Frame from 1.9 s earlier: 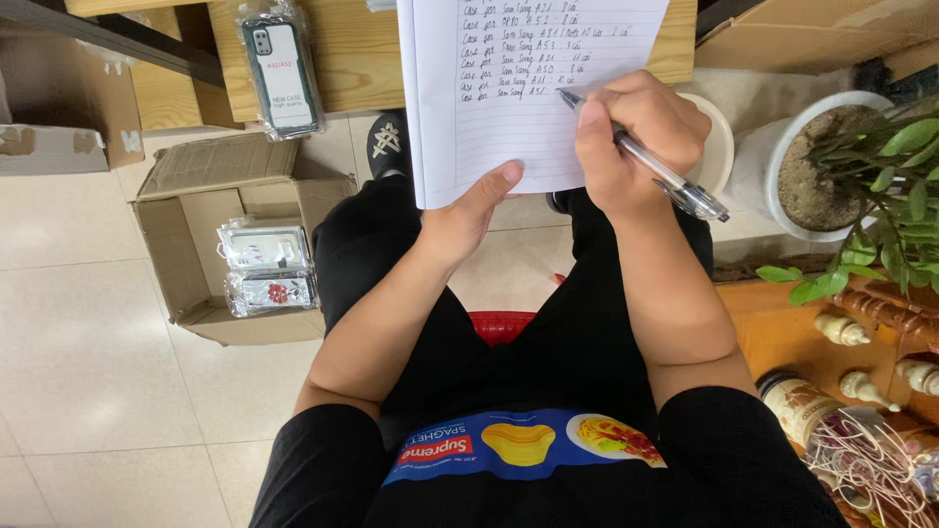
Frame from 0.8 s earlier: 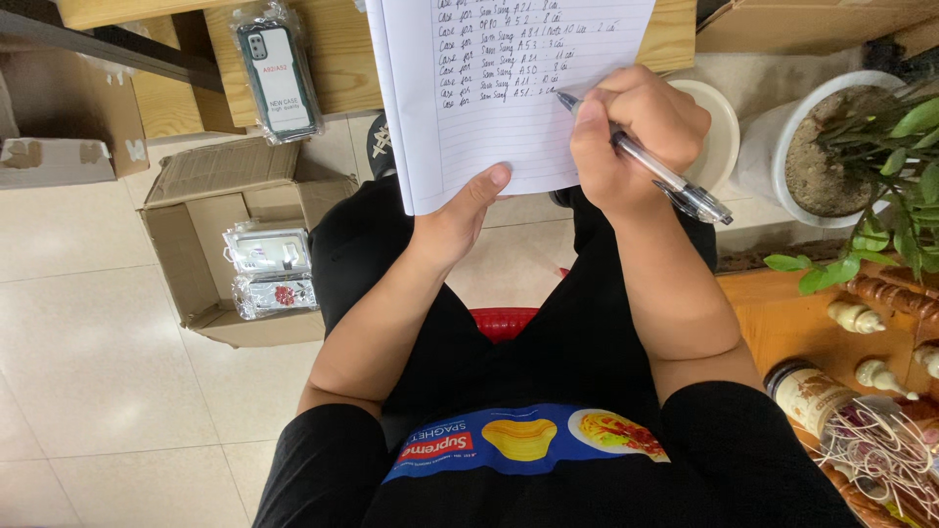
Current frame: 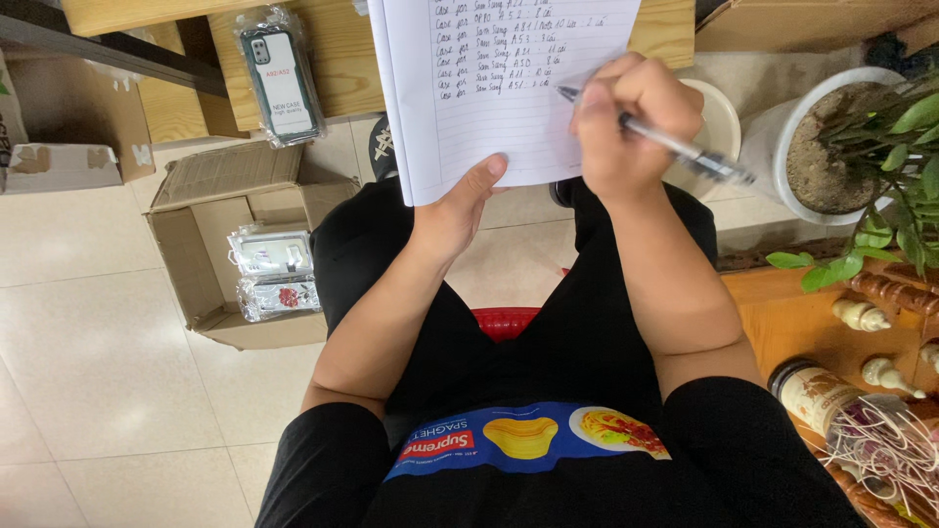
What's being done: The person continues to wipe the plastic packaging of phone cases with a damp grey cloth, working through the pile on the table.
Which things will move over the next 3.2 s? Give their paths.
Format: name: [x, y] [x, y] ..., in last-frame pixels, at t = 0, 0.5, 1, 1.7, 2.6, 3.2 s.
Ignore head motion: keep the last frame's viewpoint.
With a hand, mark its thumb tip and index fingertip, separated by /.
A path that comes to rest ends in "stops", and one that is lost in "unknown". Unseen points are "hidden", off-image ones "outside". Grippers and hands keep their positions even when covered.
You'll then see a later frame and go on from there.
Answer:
white lined notebook: [499, 81] [578, 37] outside outside stops
clear ballpoint pen: [656, 135] [664, 55] [737, 16] outside outside outside
stack of packaged beige phone cases: hidden outside outside outside outside [432, 31]
left hand: [502, 164]/[474, 99] [554, 157]/[549, 114] [659, 105]/[640, 82] [577, 208]/[577, 174] outside [426, 126]/[421, 102]
right hand: [594, 88]/[610, 124] [657, 49]/[641, 59] [729, 73]/[747, 63] outside [691, 3]/outside [461, 76]/[462, 40]

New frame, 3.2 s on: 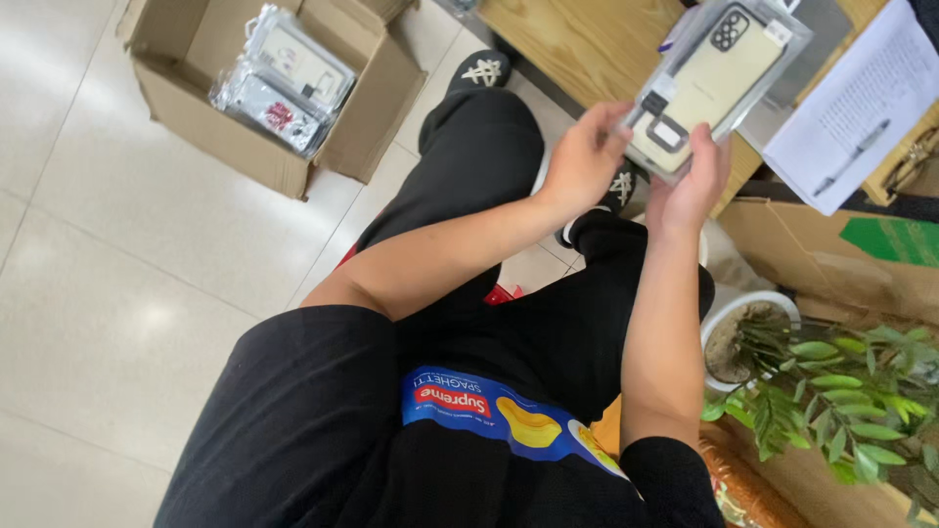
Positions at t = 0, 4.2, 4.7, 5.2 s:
stack of packaged beige phone cases: [714, 82] hidden hidden [351, 75]
right hand: [699, 133]/[709, 105] [458, 297]/[458, 280] [453, 292]/[453, 277] [455, 288]/[455, 273]

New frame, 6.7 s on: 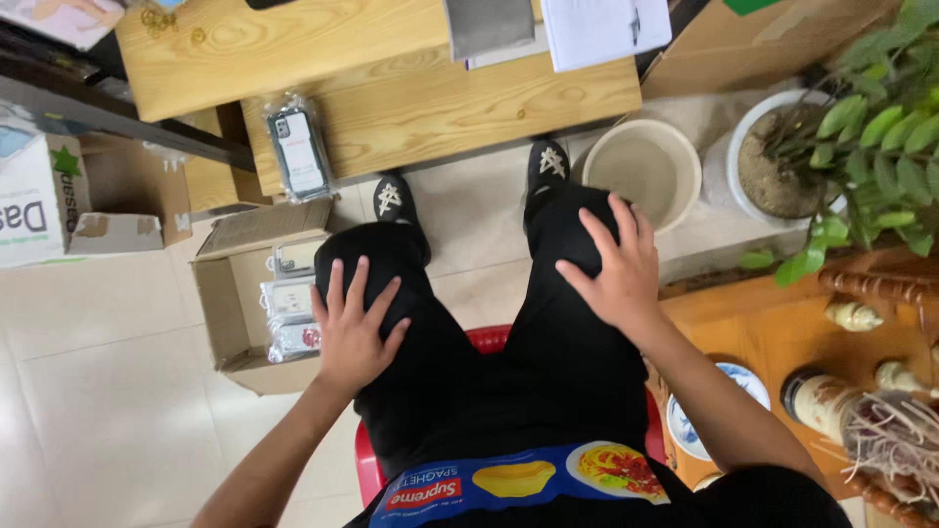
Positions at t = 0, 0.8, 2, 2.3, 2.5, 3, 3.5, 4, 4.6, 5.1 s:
packaged green-edged phone case: [298, 150] [298, 150] [393, 72] [408, 69] [411, 72] [364, 88] [379, 58] [508, 14] [524, 51] [521, 63]
packaged black patterned phone case stack: hidden hidden [423, 13] [433, 35] [437, 54] stops
grey cloth: [489, 25] [489, 25] [489, 25] [489, 25] [489, 25] [489, 25] [489, 25] [600, 53] [562, 17] [559, 12]
left hand: [409, 323]/[401, 285] [272, 82]/[242, 65] [396, 81]/[388, 80] [413, 75]/[391, 75] [419, 78]/[399, 83] [370, 98]/[354, 102] [375, 105]/[371, 61] [478, 41]/[493, 5] [515, 74]/[532, 27] [524, 84]/[544, 52]
right hand: [561, 270]/[585, 218] [609, 244]/[642, 210] [618, 231]/[649, 204] [619, 234]/[650, 207] [619, 233]/[650, 205] [611, 222]/[644, 198] [599, 39]/[596, 48] [625, 39]/[635, 68] [523, 66]/outside [503, 90]/[510, 32]

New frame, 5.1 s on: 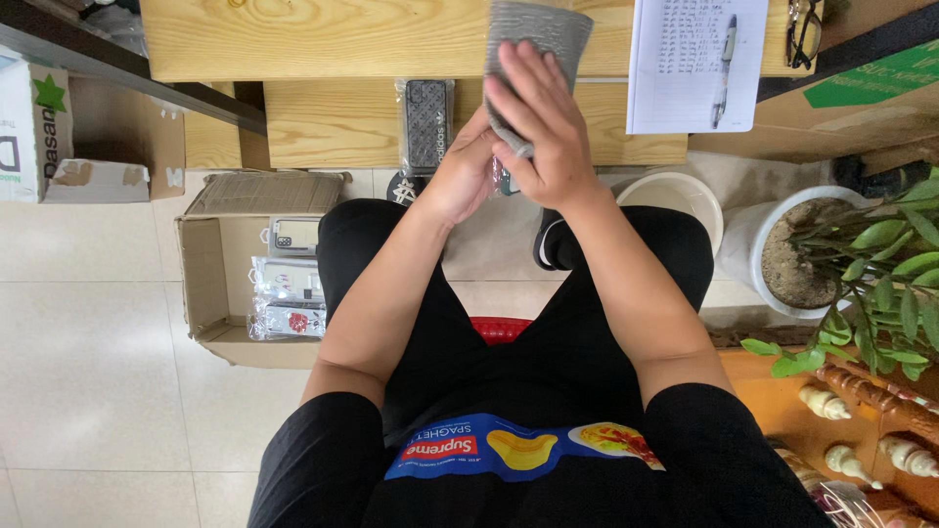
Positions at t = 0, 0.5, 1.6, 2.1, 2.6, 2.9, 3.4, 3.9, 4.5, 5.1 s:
packaged green-edged phone case: [509, 110] [503, 90] [489, 84] [426, 73] [506, 61] [396, 41] [427, 44] [491, 90] [464, 82] [443, 78]
grey cloth: [536, 62] [511, 90] [490, 103] [522, 145] [510, 90] [512, 139] [524, 141] [592, 34] [469, 116] [532, 119]
left hand: [513, 131]/[529, 98] [446, 101]/[500, 73] [430, 100]/[491, 72] [408, 92]/[405, 48] [457, 75]/[504, 46] [384, 64]/[362, 15] [444, 76]/[414, 23] [470, 104]/[494, 69] [432, 107]/[458, 77] [421, 80]/[406, 17]
right hand: [491, 141]/[490, 88] [470, 175]/[459, 119] [462, 178]/[450, 117] [575, 136]/[534, 116] [474, 154]/[469, 90] [560, 110]/[533, 110] [520, 101]/[509, 97] [562, 130]/[555, 45] [446, 196]/[442, 135] [562, 135]/[531, 67]

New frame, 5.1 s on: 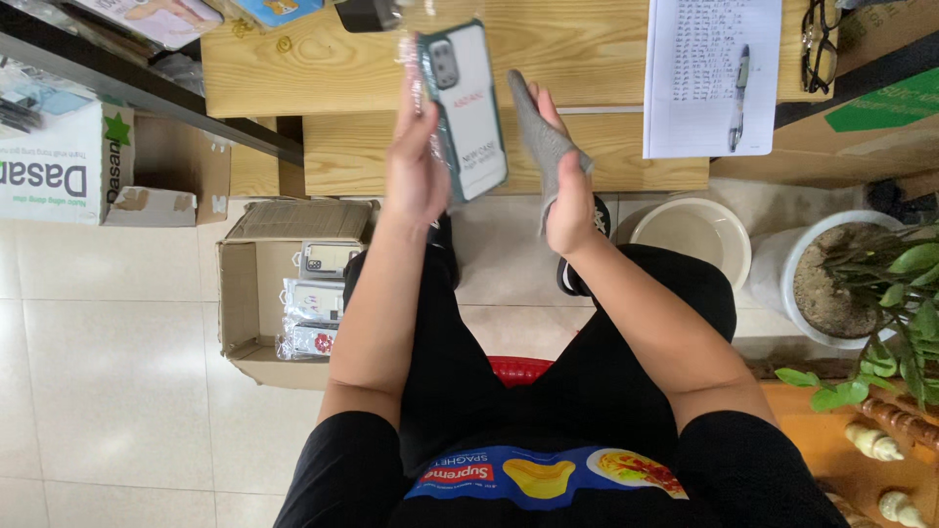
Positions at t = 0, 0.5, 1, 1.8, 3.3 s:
packaged green-edged phone case: [464, 111] [524, 146] [411, 102] [531, 154] [454, 101]
grey cloth: [544, 147] [548, 113] [466, 192] [557, 93] [489, 173]
left hand: [443, 113]/[431, 59] [489, 148]/[521, 110] [378, 101]/[376, 67] [535, 179]/[542, 124] [418, 100]/[433, 72]
right hand: [573, 160]/[544, 100] [494, 188]/[496, 125] [469, 247]/[439, 216] [537, 157]/[533, 89] [480, 253]/[450, 192]

